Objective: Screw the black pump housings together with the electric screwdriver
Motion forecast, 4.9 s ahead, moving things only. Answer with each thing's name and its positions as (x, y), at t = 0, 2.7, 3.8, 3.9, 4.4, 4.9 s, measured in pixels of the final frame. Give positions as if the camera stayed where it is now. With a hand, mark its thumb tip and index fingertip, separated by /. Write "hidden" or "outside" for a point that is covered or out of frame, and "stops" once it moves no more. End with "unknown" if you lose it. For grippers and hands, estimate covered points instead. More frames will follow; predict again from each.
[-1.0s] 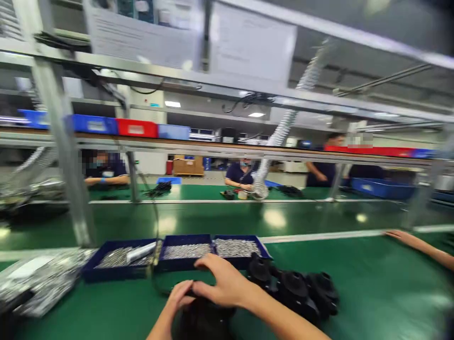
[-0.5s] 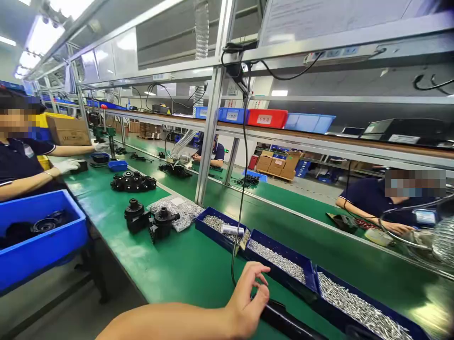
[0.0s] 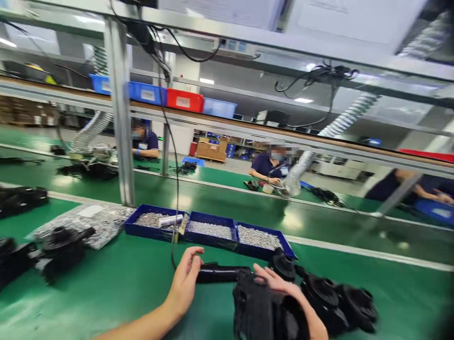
black pump housing: (62, 251) (67, 255) (186, 307) (193, 300) (230, 278) (233, 278)
black pump housing: (11, 262) (11, 262) (26, 305) (95, 297) (187, 272) (187, 272)
left hand: (199, 254)/(203, 251) (70, 246)/(68, 233) (68, 280)/(72, 268) (106, 287)/(110, 270) (181, 222)/(174, 222) (177, 220)/(171, 221)

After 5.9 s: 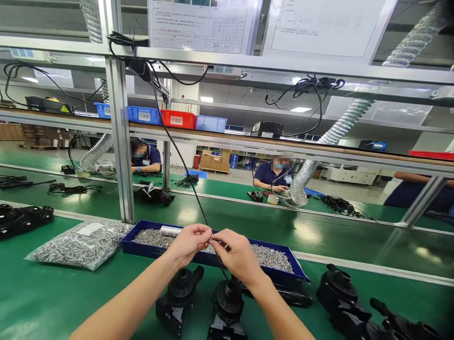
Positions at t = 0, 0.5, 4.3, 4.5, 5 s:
black pump housing: (228, 308) (228, 308) (228, 308) (228, 308) (223, 317)
handful of small silver screws: (207, 238) (208, 239) (215, 243) (215, 245) (204, 236)
left hand: (216, 232)/(210, 235) (218, 234)/(211, 236) (224, 238)/(217, 237) (224, 238)/(217, 237) (215, 237)/(209, 233)
right hand: (212, 242)/(208, 242) (251, 296)/(248, 296) (217, 246)/(216, 244) (217, 247)/(218, 248) (217, 283)/(215, 290)

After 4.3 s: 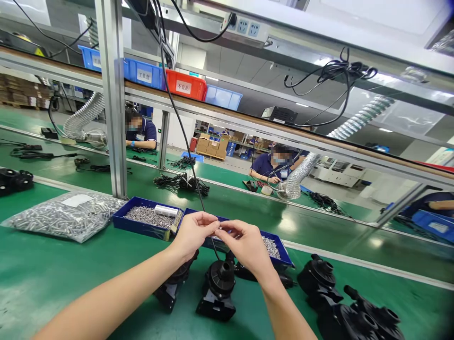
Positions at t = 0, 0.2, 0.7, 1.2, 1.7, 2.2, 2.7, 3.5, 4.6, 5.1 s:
black pump housing: (219, 288) (219, 288) (216, 294) (218, 298) (227, 316) stops
handful of small silver screws: (215, 228) (215, 229) (203, 219) (207, 239) hidden hidden hidden hidden hidden hidden
left hand: (226, 224)/(217, 222) (226, 224)/(217, 222) (216, 221)/(209, 217) (210, 244)/(216, 241) (207, 300)/(227, 285) (212, 307)/(239, 292) (197, 254)/(200, 206) (175, 232)/(171, 224) (167, 253)/(181, 232) (156, 221)/(159, 220)
right hand: (217, 231)/(215, 228) (217, 232)/(217, 233) (213, 265)/(210, 270) (215, 266)/(218, 273) (236, 320)/(231, 289) (251, 329)/(241, 289) (195, 248)/(182, 247) (198, 275)/(199, 271) (187, 268)/(198, 265) (182, 271)/(178, 254)

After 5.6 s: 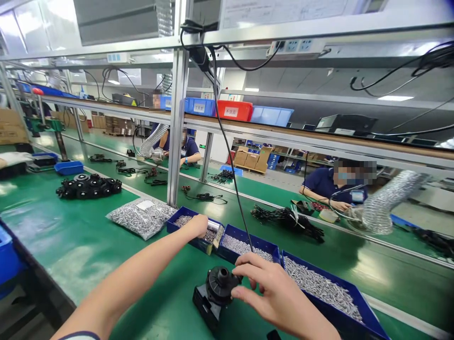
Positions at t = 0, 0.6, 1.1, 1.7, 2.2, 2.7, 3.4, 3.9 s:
black pump housing: (216, 295) (219, 295) (227, 294) (225, 292) (208, 312) (211, 314) (196, 270) (196, 270)
black corded electric screwdriver: outside outside outside outside outside outside (326, 338) (300, 327)
left hand: (212, 233)/(207, 227) (224, 261)/(224, 266) (206, 294)/(218, 286) (212, 283)/(210, 263) (196, 317)/(214, 270) (199, 329)/(218, 273) (221, 314)/(228, 317) (223, 302)/(226, 313)
right hand: (235, 289)/(232, 282) (229, 263)/(224, 268) (246, 257)/(237, 254) (249, 255)/(245, 255) (226, 289)/(222, 292) (232, 296)/(231, 305) (304, 333)/(288, 309) (307, 302)/(290, 263)

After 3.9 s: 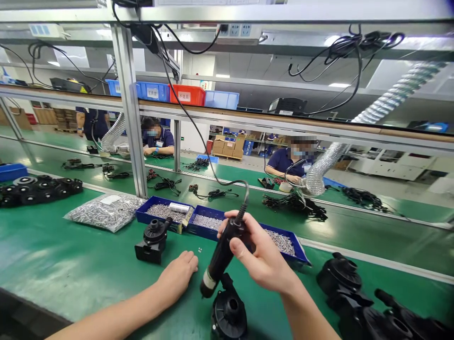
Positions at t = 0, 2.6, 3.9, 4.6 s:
black pump housing: (228, 314) (243, 308) (235, 292) (235, 292)
black corded electric screwdriver: (223, 255) (244, 250) (248, 246) (254, 239)
left hand: (192, 267)/(196, 275) (235, 310)/(224, 292) (227, 276)/(223, 273) (198, 245)/(198, 254)
right hand: (231, 239)/(225, 217) (227, 241)/(231, 230) (232, 243)/(236, 234) (228, 241)/(236, 226)

